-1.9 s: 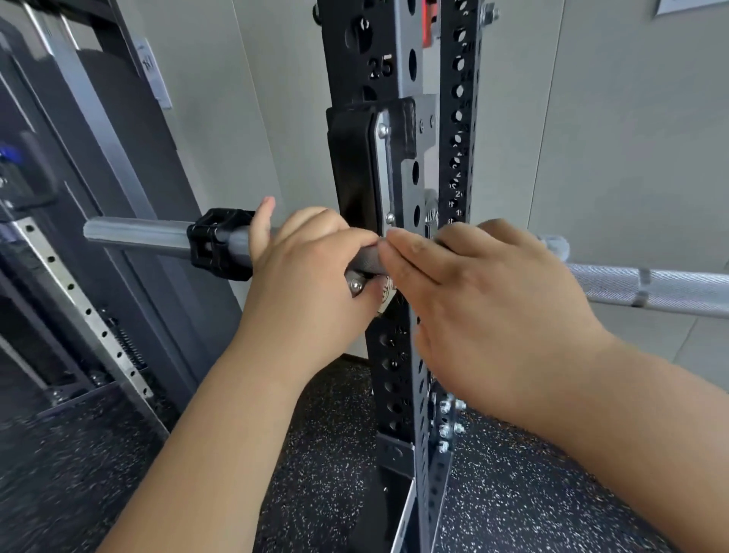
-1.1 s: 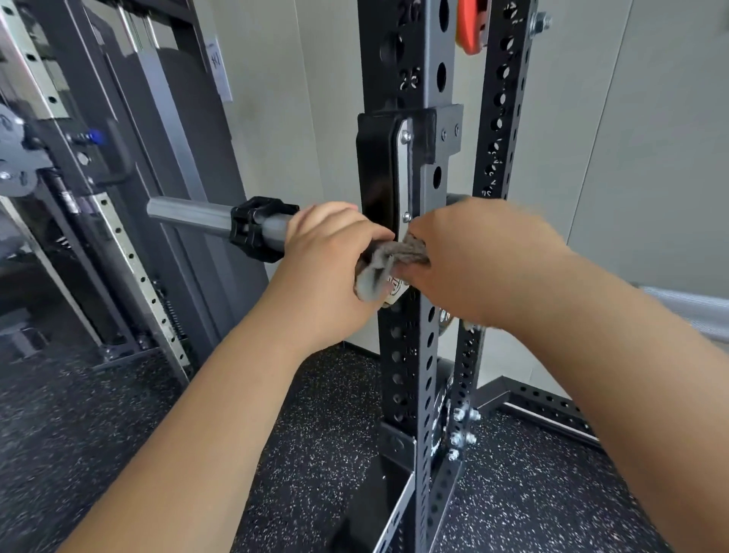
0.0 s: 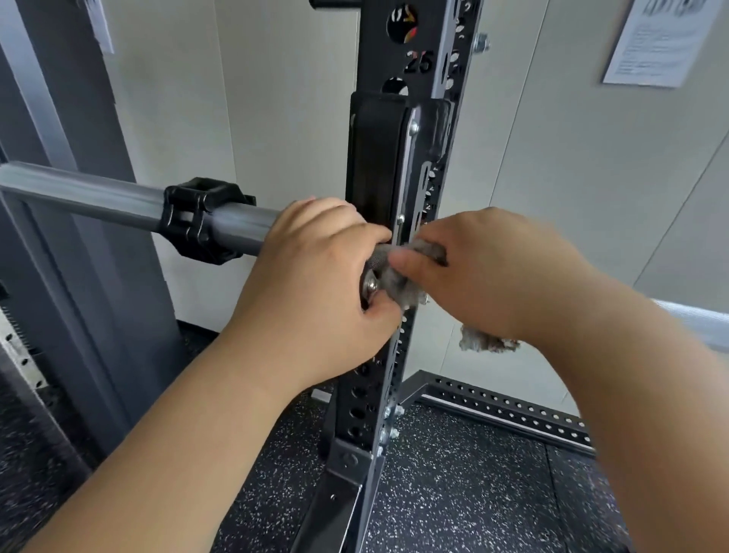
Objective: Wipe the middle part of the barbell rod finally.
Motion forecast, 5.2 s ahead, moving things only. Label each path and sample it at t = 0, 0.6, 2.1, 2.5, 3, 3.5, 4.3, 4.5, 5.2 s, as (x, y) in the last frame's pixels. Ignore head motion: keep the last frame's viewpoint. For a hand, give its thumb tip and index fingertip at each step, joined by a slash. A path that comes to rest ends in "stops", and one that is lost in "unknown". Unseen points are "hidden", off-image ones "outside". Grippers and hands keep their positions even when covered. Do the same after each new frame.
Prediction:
gray cleaning cloth: (410, 274) (446, 296) (427, 264) (453, 303) (429, 269) (431, 277) (464, 307) (432, 282) (468, 277)
steel barbell with black clamp: (382, 258) (382, 257) (385, 258) (387, 258) (385, 258) (386, 259) (382, 258) (385, 260) (416, 266)
left hand: (383, 287)/(379, 250) (380, 280)/(376, 258) (379, 278)/(382, 221) (381, 279)/(392, 250) (385, 282)/(380, 251) (382, 278)/(385, 247) (384, 276)/(385, 257) (385, 279)/(381, 259) (390, 283)/(395, 251)
right hand: (390, 239)/(435, 274) (399, 245)/(451, 282) (446, 226)/(495, 285) (402, 246)/(451, 301) (396, 266)/(471, 282) (423, 224)/(477, 281) (432, 249)/(450, 282) (442, 240)/(465, 271) (431, 293)/(482, 272)

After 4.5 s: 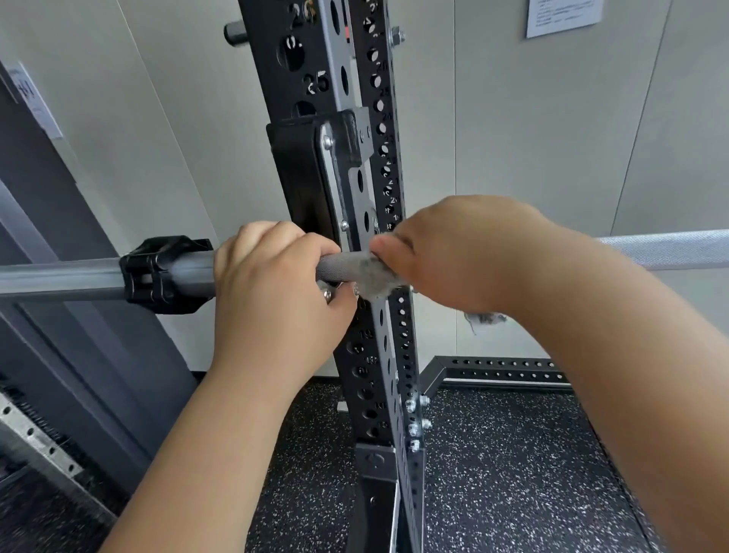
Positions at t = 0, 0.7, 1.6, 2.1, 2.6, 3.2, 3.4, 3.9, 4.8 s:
gray cleaning cloth: (382, 277) (411, 263) (465, 262) (437, 264) (452, 262) (521, 245) (490, 240) (557, 244) (585, 236)
steel barbell with black clamp: (337, 268) (368, 266) (406, 262) (423, 262) (434, 259) (451, 261) (445, 264) (476, 258) (488, 259)
left hand: (342, 285)/(334, 268) (348, 288)/(344, 257) (397, 276)/(373, 276) (394, 290)/(387, 262) (400, 258)/(399, 262) (447, 264)/(423, 268) (474, 273)/(445, 256) (510, 259)/(424, 273) (493, 267)/(435, 273)
right hand: (379, 237)/(409, 259) (381, 287)/(424, 256) (454, 260)/(481, 253) (454, 241)/(471, 249) (472, 273)/(481, 265) (484, 242)/(536, 260) (457, 232)/(511, 262) (526, 211)/(566, 268) (552, 246)/(596, 262)

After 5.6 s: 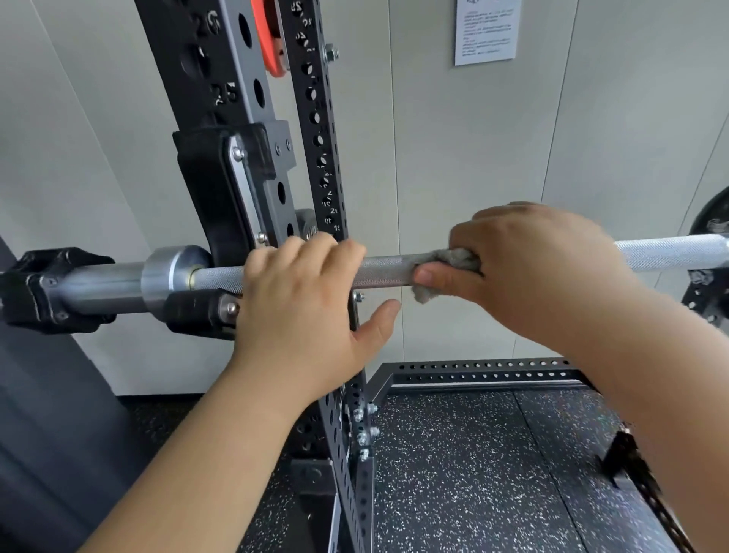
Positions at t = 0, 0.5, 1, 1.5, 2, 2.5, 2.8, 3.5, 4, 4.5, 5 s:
gray cleaning cloth: (451, 262) (461, 250) (425, 250) (430, 255) (438, 255) (442, 258) (455, 251) (488, 257) (470, 258) (473, 262) (562, 243)
steel barbell with black clamp: (387, 271) (385, 269) (374, 272) (382, 269) (386, 270) (387, 270) (392, 268) (421, 269) (423, 267) (427, 268) (469, 265)
left hand: (386, 298)/(349, 268) (396, 279)/(342, 286) (391, 273)/(350, 280) (389, 271)/(353, 282) (400, 263)/(341, 283) (403, 276)/(353, 280) (407, 270)/(346, 286) (435, 276)/(383, 280) (442, 285)/(387, 286) (456, 273)/(392, 285) (442, 277)/(428, 280)
right hand: (419, 275)/(478, 270) (427, 245)/(494, 270) (391, 255)/(453, 266) (404, 248)/(467, 269) (416, 252)/(464, 269) (415, 261)/(476, 271) (429, 252)/(488, 269) (455, 269)/(520, 265) (438, 263)/(502, 264) (447, 282)/(504, 271) (543, 242)/(586, 262)

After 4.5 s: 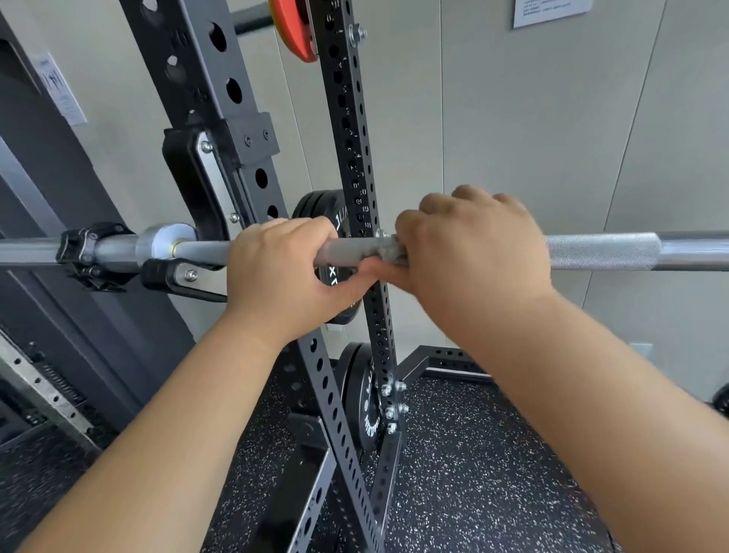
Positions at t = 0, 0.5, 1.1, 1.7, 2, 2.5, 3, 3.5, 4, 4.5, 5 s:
gray cleaning cloth: (391, 249) (469, 234) (415, 246) (453, 241) (444, 242) (430, 235) (418, 239) (447, 247) (460, 248) (452, 253) (470, 248)
steel barbell with black clamp: (353, 252) (402, 251) (368, 252) (389, 251) (387, 251) (377, 250) (368, 250) (389, 250) (405, 251) (403, 250) (413, 250)
left hand: (376, 258)/(324, 265) (375, 261)/(357, 263) (396, 260)/(350, 257) (392, 252)/(348, 258) (389, 263)/(342, 263) (393, 259)/(339, 267) (404, 251)/(341, 269) (391, 256)/(346, 260) (405, 259)/(364, 257) (404, 259)/(358, 265) (403, 261)/(358, 265)
right hand: (361, 266)/(424, 259) (430, 232)/(510, 254) (382, 254)/(456, 257) (412, 249)/(504, 245) (402, 262)/(482, 247) (385, 252)/(458, 251) (382, 250)/(455, 254) (404, 263)/(492, 251) (422, 257)/(508, 242) (434, 247)/(488, 253) (456, 255)/(490, 241)

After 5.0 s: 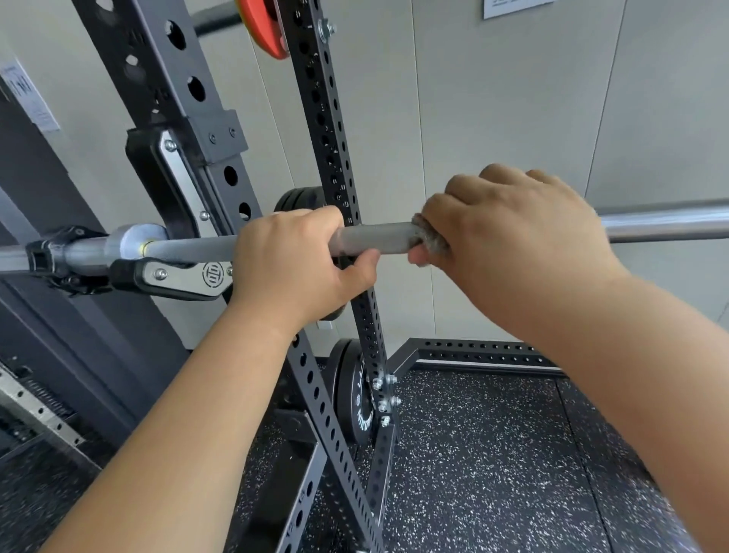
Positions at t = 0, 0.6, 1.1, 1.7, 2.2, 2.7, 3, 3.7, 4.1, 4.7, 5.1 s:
gray cleaning cloth: (428, 234) (420, 237) (416, 233) (479, 210) (448, 214) (489, 215) (463, 225) (476, 207) (475, 217) (480, 220) (503, 213)
steel barbell with black clamp: (376, 238) (375, 239) (371, 240) (412, 237) (399, 236) (449, 234) (438, 234) (433, 235) (428, 235) (431, 233) (464, 232)
left hand: (366, 250)/(324, 255) (357, 240)/(325, 251) (371, 230)/(324, 247) (373, 235)/(325, 251) (381, 241)/(352, 246) (410, 216)/(386, 247) (422, 214)/(380, 245) (431, 198)/(376, 235) (420, 230)/(393, 241) (457, 234)/(373, 252) (468, 226)/(374, 251)
right hand: (415, 240)/(448, 226) (418, 208)/(442, 222) (412, 212)/(431, 220) (497, 222)/(492, 204) (467, 229)/(467, 218) (487, 233)/(512, 212) (459, 211)/(506, 222) (449, 194)/(522, 218) (463, 201)/(519, 223) (483, 185)/(532, 218) (515, 176)/(552, 214)

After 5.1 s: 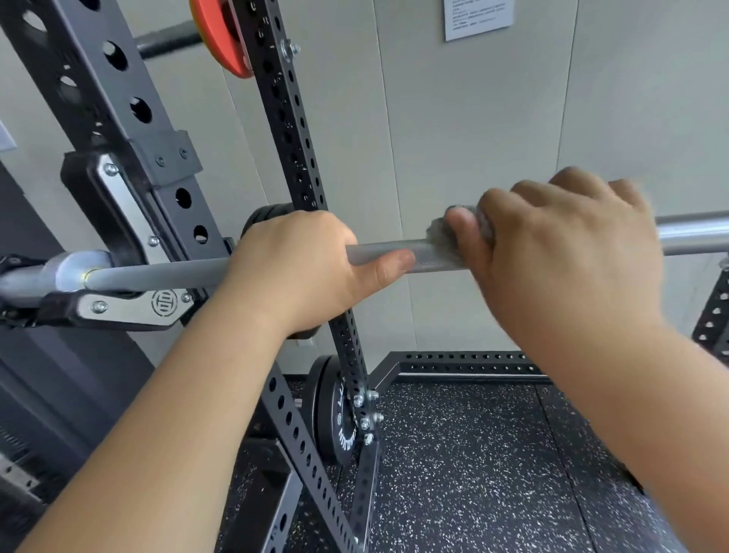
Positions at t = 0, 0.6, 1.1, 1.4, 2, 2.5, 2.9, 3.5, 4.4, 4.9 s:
gray cleaning cloth: (453, 236) (465, 248) (468, 236) (472, 224) (461, 249) (498, 240) (598, 213) (459, 259) (326, 266) (302, 244)
steel barbell with black clamp: (417, 255) (392, 256) (408, 257) (429, 255) (408, 252) (451, 253) (442, 256) (412, 256) (302, 266) (264, 269)
left hand: (418, 250)/(329, 276) (409, 259)/(331, 281) (391, 258)/(343, 252) (421, 243)/(376, 261) (429, 230)/(364, 270) (437, 219)/(359, 261) (427, 228)/(362, 273) (390, 230)/(379, 254) (305, 289)/(275, 273) (259, 275)/(213, 285)
right hand: (461, 200)/(503, 235) (467, 219)/(514, 244) (496, 206)/(525, 239) (494, 191)/(531, 237) (493, 223)/(503, 231) (524, 222)/(543, 229) (474, 258)/(483, 228) (461, 236)/(495, 227) (328, 246)/(376, 258) (310, 213)/(356, 249)

